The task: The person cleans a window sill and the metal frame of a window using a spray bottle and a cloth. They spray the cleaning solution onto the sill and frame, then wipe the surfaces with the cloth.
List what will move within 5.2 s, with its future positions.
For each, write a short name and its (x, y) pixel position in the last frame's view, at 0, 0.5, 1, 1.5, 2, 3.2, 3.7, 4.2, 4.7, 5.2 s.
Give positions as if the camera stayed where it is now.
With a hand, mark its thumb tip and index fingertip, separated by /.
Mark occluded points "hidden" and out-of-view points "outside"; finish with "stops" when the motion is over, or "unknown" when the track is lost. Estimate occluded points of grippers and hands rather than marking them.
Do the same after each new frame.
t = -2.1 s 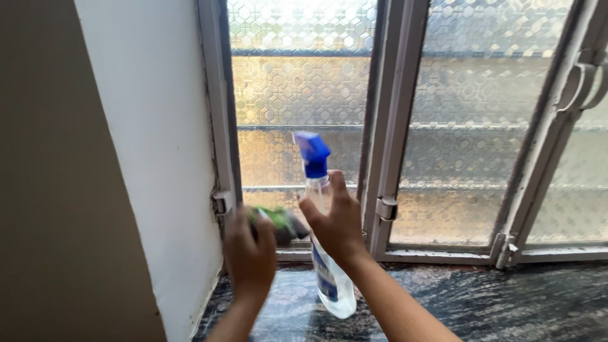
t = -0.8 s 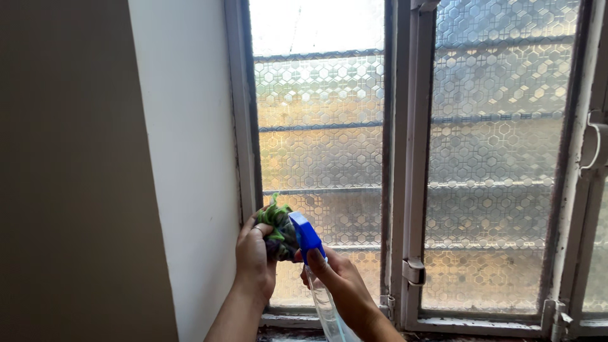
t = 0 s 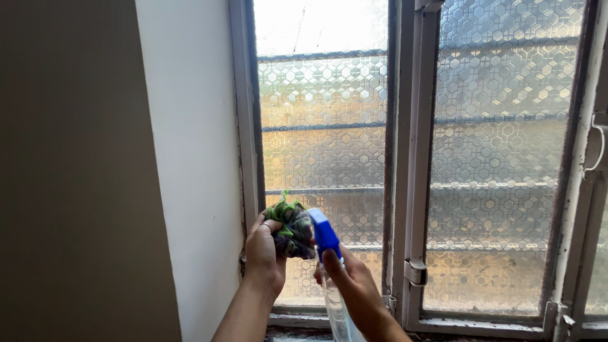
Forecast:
clear spray bottle with blue trigger: (335, 299) (411, 299) (411, 292) stops
green and grey cloth: (289, 229) (297, 228) (278, 226) (276, 117) (268, 169) (266, 228) (266, 253) (268, 311) (330, 317) (281, 317)
left hand: (276, 224)/(282, 206) (282, 222)/(286, 207) (266, 220)/(268, 200) (278, 136)/(283, 105) (287, 187)/(272, 160) (266, 248)/(259, 214) (262, 270)/(261, 247) (263, 327)/(260, 312) (327, 336)/(326, 323) (274, 327)/(274, 321)
right hand: (330, 255)/(316, 248) (398, 247)/(408, 219) (394, 263)/(442, 237) (285, 250)/(295, 208) (330, 233)/(283, 199) (327, 237)/(284, 201) (324, 239)/(282, 203) outside/(308, 296) (350, 335)/(346, 316) outside/(338, 334)

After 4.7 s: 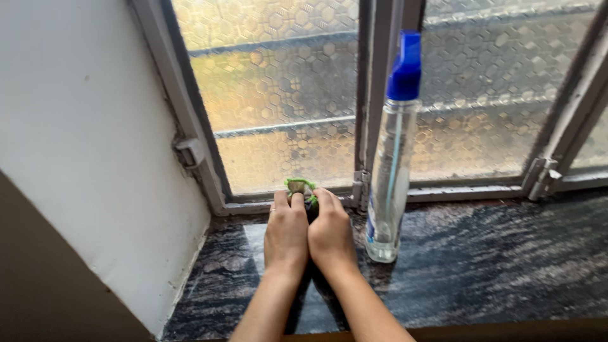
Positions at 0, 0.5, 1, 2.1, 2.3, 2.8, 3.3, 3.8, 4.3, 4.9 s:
clear spray bottle with blue trigger: (392, 157) (392, 157) (392, 157) (392, 157) (392, 157) (392, 157) (392, 157) (392, 157) (392, 157) (412, 164)
green and grey cloth: (300, 193) (244, 200) (311, 192) (251, 201) (298, 193) (341, 185) (263, 217) (312, 202) (340, 200) (349, 216)
left hand: (299, 211)/(296, 199) (237, 211)/(237, 205) (309, 210)/(308, 200) (252, 215)/(246, 212) (306, 209)/(301, 202) (336, 215)/(336, 200) (242, 231)/(263, 218) (300, 225)/(306, 210) (329, 223)/(333, 212) (334, 229)/(345, 215)
right hand: (323, 207)/(319, 188) (320, 215)/(310, 208) (332, 203)/(327, 195) (305, 222)/(301, 197) (317, 202)/(317, 197) (333, 190)/(333, 192) (316, 193)/(319, 207) (314, 215)/(317, 212) (338, 217)/(339, 211) (379, 228)/(450, 199)

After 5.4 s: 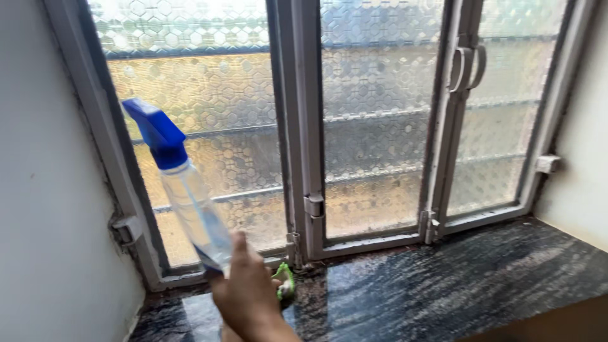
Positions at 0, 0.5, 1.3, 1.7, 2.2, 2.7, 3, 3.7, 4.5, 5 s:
clear spray bottle with blue trigger: (193, 207) (155, 277) (136, 245) (135, 228) stops
green and grey cloth: (284, 284) (283, 272) (285, 270) (283, 253) (289, 234) (272, 200) (269, 222) (270, 162) (315, 111) (315, 94)
left hand: (274, 294)/(272, 271) (267, 293)/(264, 266) (283, 291)/(285, 264) (270, 269)/(268, 263) (247, 236)/(264, 223) (267, 132)/(246, 86) (269, 141)/(248, 97) (257, 143)/(240, 101) (270, 144)/(259, 108) (270, 143)/(259, 109)
right hand: (212, 274)/(235, 240) (197, 293)/(193, 267) (151, 320)/(180, 283) (235, 265)/(237, 268) (297, 245)/(306, 231) (281, 204)/(281, 190) (280, 221)/(286, 217) (291, 164)/(283, 158) (309, 138)/(312, 101) (309, 116)/(307, 74)

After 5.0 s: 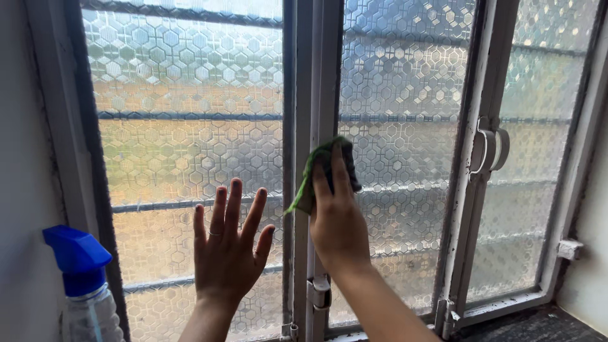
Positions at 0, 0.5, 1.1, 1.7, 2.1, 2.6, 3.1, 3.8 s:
green and grey cloth: (325, 176) (327, 232) (343, 196) (320, 288) (308, 333) outside outside (379, 336)
left hand: (270, 226)/(262, 189) (334, 140)/(329, 96) (342, 134)/(332, 95) (337, 178)/(333, 140) (330, 186)/(330, 146) (331, 218)/(327, 182) (329, 223)/(326, 188) (332, 216)/(325, 182)
right hand: (316, 198)/(317, 155) (315, 255)/(320, 213) (317, 215)/(331, 177) (319, 302)/(330, 282) outside/(315, 315) outside outside/(349, 334) outside/(383, 323)

